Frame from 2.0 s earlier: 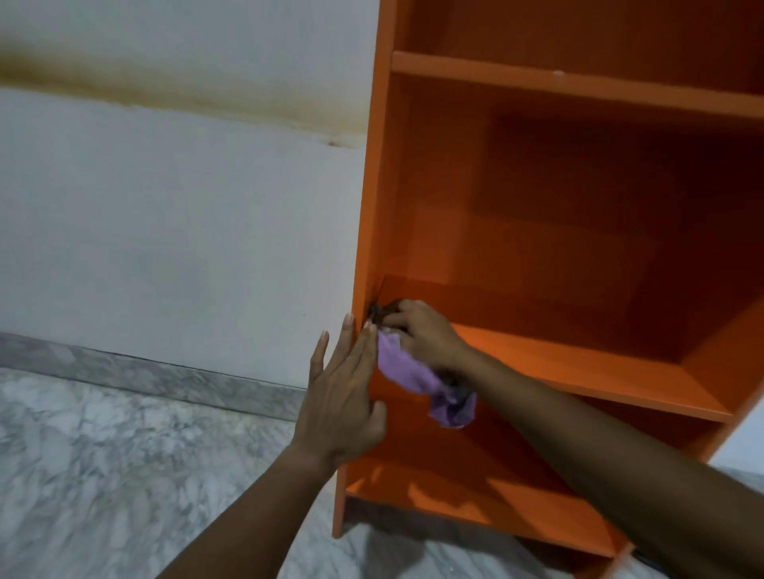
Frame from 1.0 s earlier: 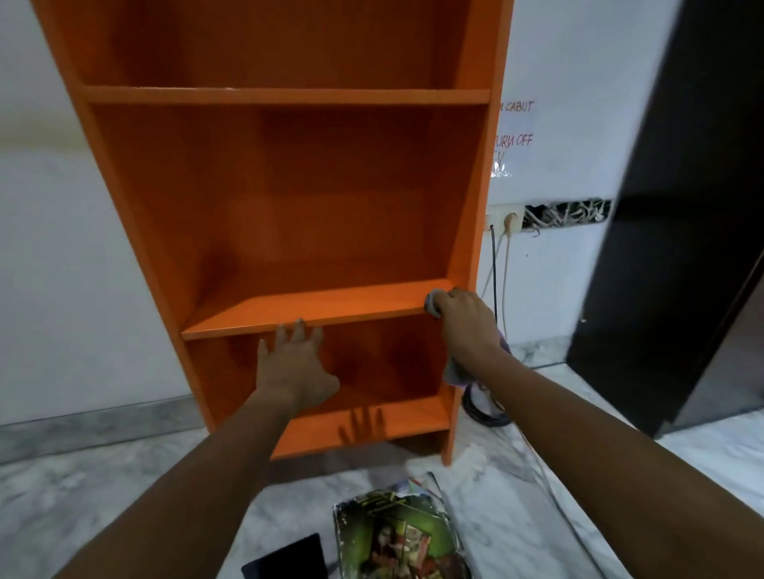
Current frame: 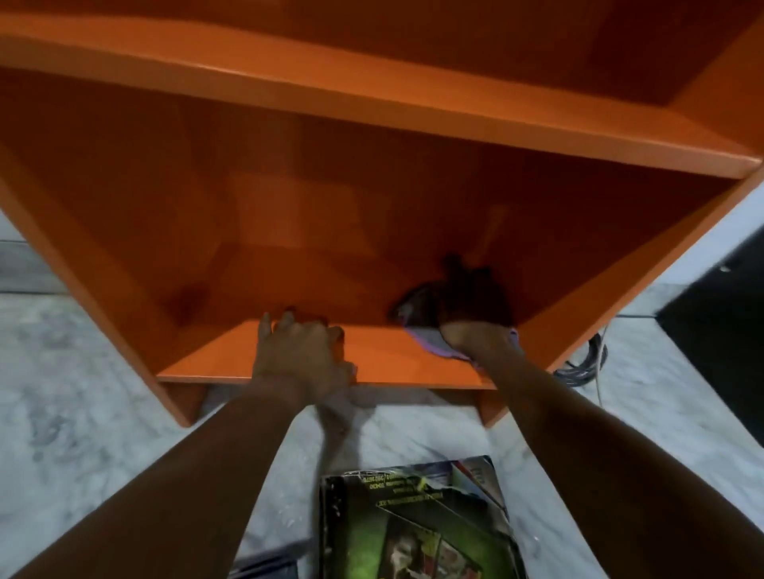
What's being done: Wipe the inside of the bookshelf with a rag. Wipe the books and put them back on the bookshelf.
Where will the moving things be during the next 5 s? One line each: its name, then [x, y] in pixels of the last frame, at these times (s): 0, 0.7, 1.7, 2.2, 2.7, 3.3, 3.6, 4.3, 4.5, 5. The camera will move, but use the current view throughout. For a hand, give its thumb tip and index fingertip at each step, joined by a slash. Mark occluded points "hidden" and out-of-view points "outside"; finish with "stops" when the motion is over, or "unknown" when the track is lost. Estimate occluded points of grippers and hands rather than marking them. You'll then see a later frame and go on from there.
grey and purple rag: [432, 320] [298, 369] [217, 375] [406, 408] outside outside outside outside outside outside
Misteri magazine: [420, 537] [420, 537] [420, 537] [420, 537] [420, 537] [410, 554] [440, 497] outside outside [416, 499]
left hand: [358, 364]/[342, 337] [210, 390]/[200, 401] [131, 340]/[113, 345] [210, 469]/[151, 473] outside outside outside outside outside outside
right hand: [438, 288]/[447, 271] [254, 377]/[248, 353] [172, 368]/[191, 341] [438, 413]/[411, 397] outside outside outside outside outside outside

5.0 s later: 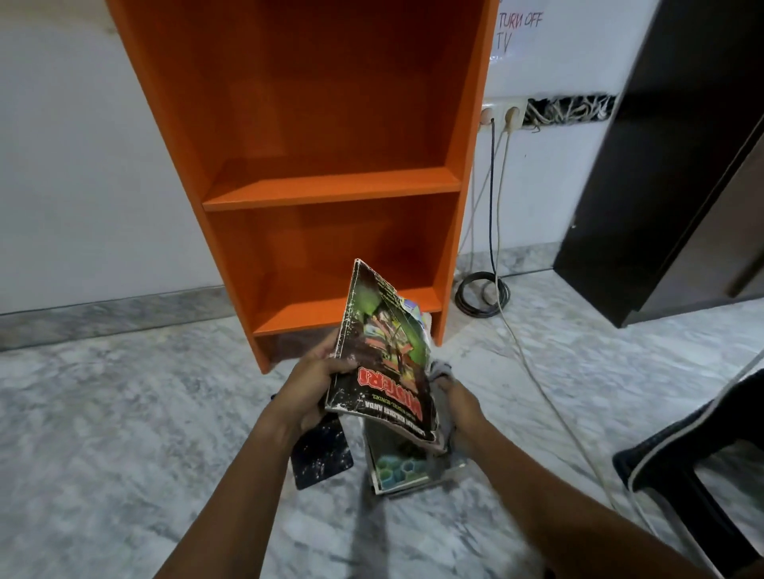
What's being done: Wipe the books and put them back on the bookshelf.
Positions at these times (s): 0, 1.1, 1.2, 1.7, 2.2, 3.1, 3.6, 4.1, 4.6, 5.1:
grey and purple rag: [442, 396] [397, 283] [422, 292] [440, 350] [336, 299] [392, 178] [293, 193] [277, 201] [380, 310] [430, 421]
Misteri magazine: [384, 356] [399, 401] [395, 386] [348, 343] [300, 286] [271, 132] [190, 49] [176, 75] [220, 132] [220, 132]
blue math textbook: [406, 460] [406, 460] [406, 460] [406, 460] [406, 460] [406, 460] [406, 460] [406, 460] [406, 460] [401, 398]
left hand: [357, 369]/[366, 327] [364, 320]/[401, 322] [360, 313]/[398, 317] [282, 295]/[296, 301] [300, 261]/[342, 277] [231, 181]/[228, 146] [213, 121]/[201, 90] [209, 149]/[191, 128] [327, 308]/[307, 290] [409, 455]/[384, 458]
right hand: [431, 381]/[422, 385] [385, 288]/[385, 283] [398, 285]/[388, 296] [393, 332]/[388, 334] [330, 319]/[322, 287] [347, 141]/[362, 150] [256, 153]/[272, 167] [231, 165]/[253, 179] [381, 276]/[379, 283] [430, 441]/[440, 420]

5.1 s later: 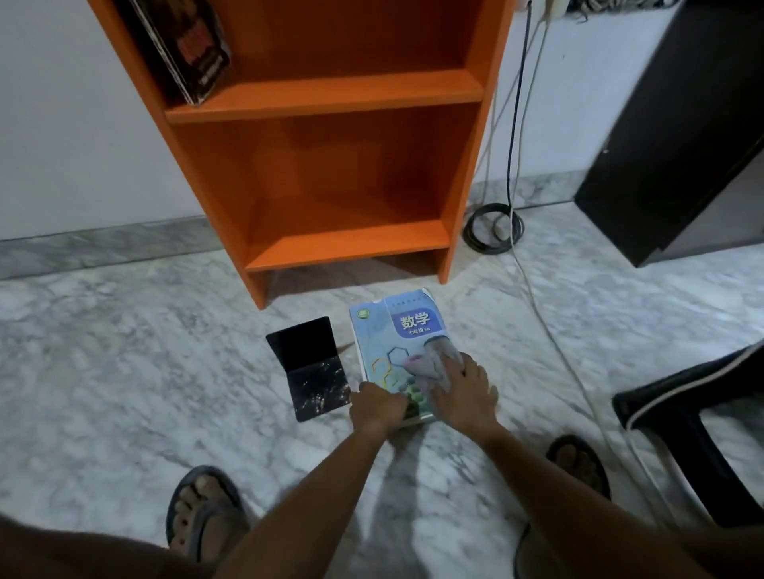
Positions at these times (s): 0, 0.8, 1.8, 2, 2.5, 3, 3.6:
grey and purple rag: [432, 364] [386, 298] [369, 315] [428, 316] [412, 245] [367, 223] [428, 275]
blue math textbook: [402, 349] [418, 337] [365, 299] [369, 287] [343, 236] [325, 329] [241, 226]
left hand: [409, 398]/[384, 398] [392, 368]/[401, 315] [353, 331]/[357, 273] [351, 309]/[350, 250] [365, 223]/[318, 209] [338, 236]/[367, 239] [253, 181]/[262, 181]
right hand: [431, 384]/[442, 363] [389, 316]/[388, 290] [383, 341]/[369, 308] [429, 303]/[417, 309] [388, 275]/[386, 268] [364, 242]/[370, 202] [396, 259]/[394, 235]

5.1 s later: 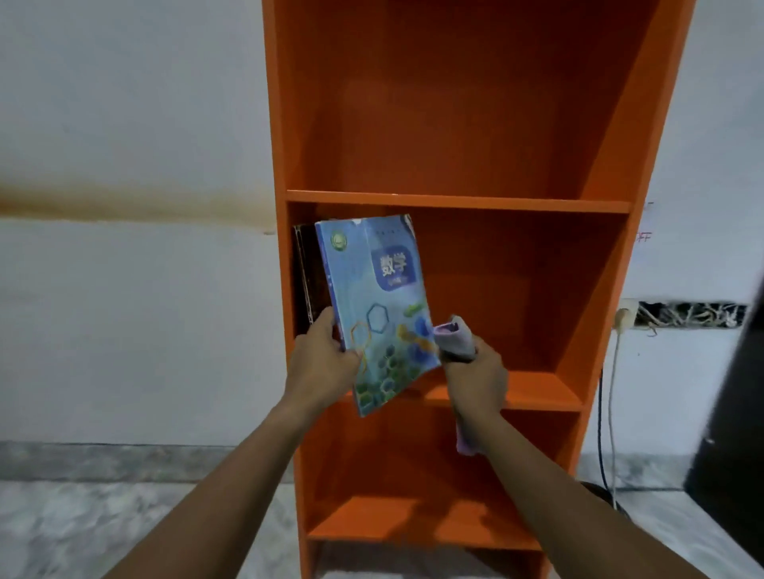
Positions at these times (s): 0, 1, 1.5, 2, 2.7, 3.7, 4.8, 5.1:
grey and purple rag: [457, 352] [389, 407] outside outside outside outside outside outside
blue math textbook: [378, 308] [327, 290] [323, 282] stops
left hand: [359, 346]/[355, 316] [326, 367]/[309, 351] outside outside outside outside outside outside
right hand: [444, 353]/[449, 332] [369, 366]/[378, 366] outside outside outside outside outside outside

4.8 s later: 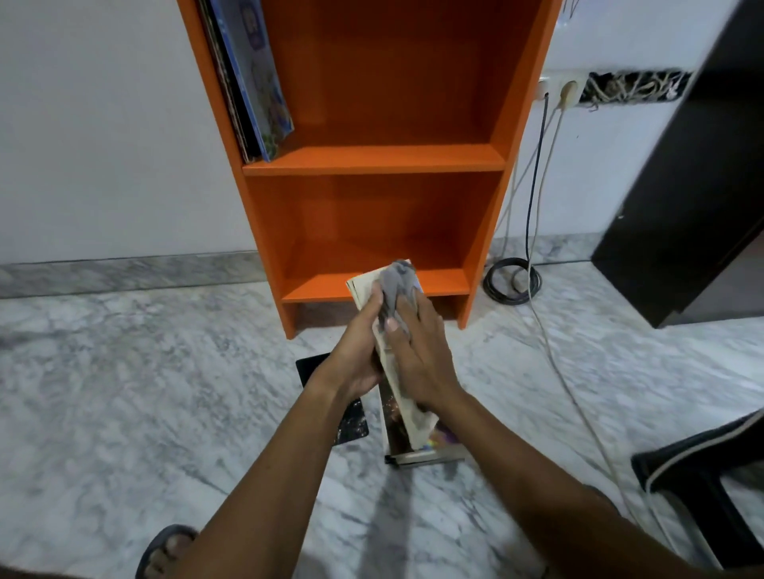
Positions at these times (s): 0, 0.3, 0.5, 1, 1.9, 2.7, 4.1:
grey and purple rag: [398, 290] [440, 303] [440, 368] [365, 306] [424, 183] [300, 157] [443, 399]
kolam hias garden book: [394, 352] [400, 346] [357, 315] [305, 277] [333, 96] [232, 39] [269, 86]
Cyber Law book: [420, 430] [420, 430] [420, 430] [420, 430] [420, 430] hidden [414, 391]
left hand: [381, 284]/[414, 295] [369, 290]/[403, 291] [311, 265]/[338, 262] [345, 253]/[364, 280] [303, 162]/[315, 141] [258, 114]/[253, 111] [411, 427]/[407, 434]
right hand: [389, 319]/[391, 289] [432, 291]/[423, 300] [414, 315]/[405, 319] [358, 313]/[359, 314] [398, 125]/[402, 129] [268, 111]/[273, 114] [440, 430]/[452, 399]

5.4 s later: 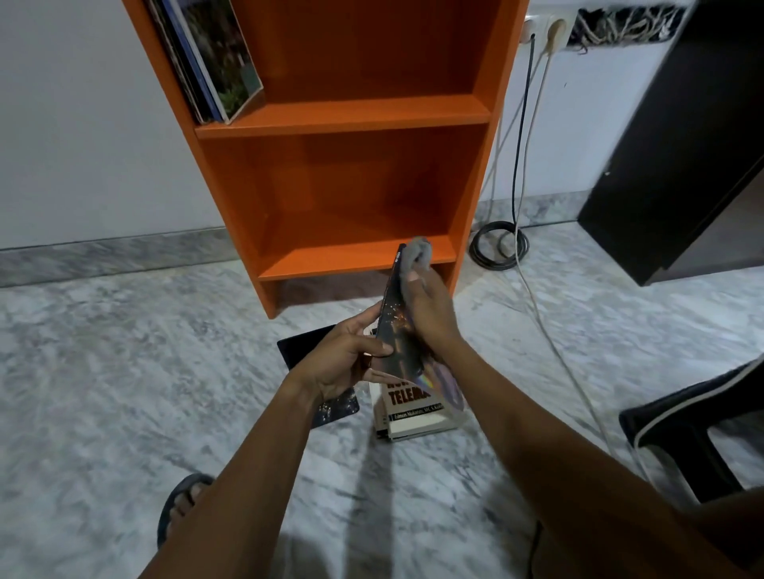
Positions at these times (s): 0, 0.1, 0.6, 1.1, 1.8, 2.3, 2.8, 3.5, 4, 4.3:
grey and purple rag: [415, 263] [374, 277] [427, 351] [351, 296] [420, 357] [354, 262] [440, 215] [306, 122] [279, 125] [289, 118]
Cyber Law book: [408, 334] [383, 324] [389, 274] [319, 272] [335, 280] [301, 216] [343, 122] outside outside outside
left hand: [393, 357]/[405, 306] [377, 349]/[386, 301] [351, 315]/[356, 269] [331, 239]/[359, 280] [274, 227]/[317, 224] [330, 225]/[338, 228] [304, 106]/[324, 100] [228, 31]/outside [221, 83]/[193, 76] [242, 116]/[224, 103]
right hand: [411, 271]/[400, 277] [376, 299]/[367, 287] [448, 286]/[413, 296] [350, 337]/[344, 301] [394, 284]/[380, 293] [344, 285]/[346, 285] [408, 150]/[392, 141] [261, 49]/[272, 62] [225, 67]/[252, 89] [276, 81]/[286, 97]

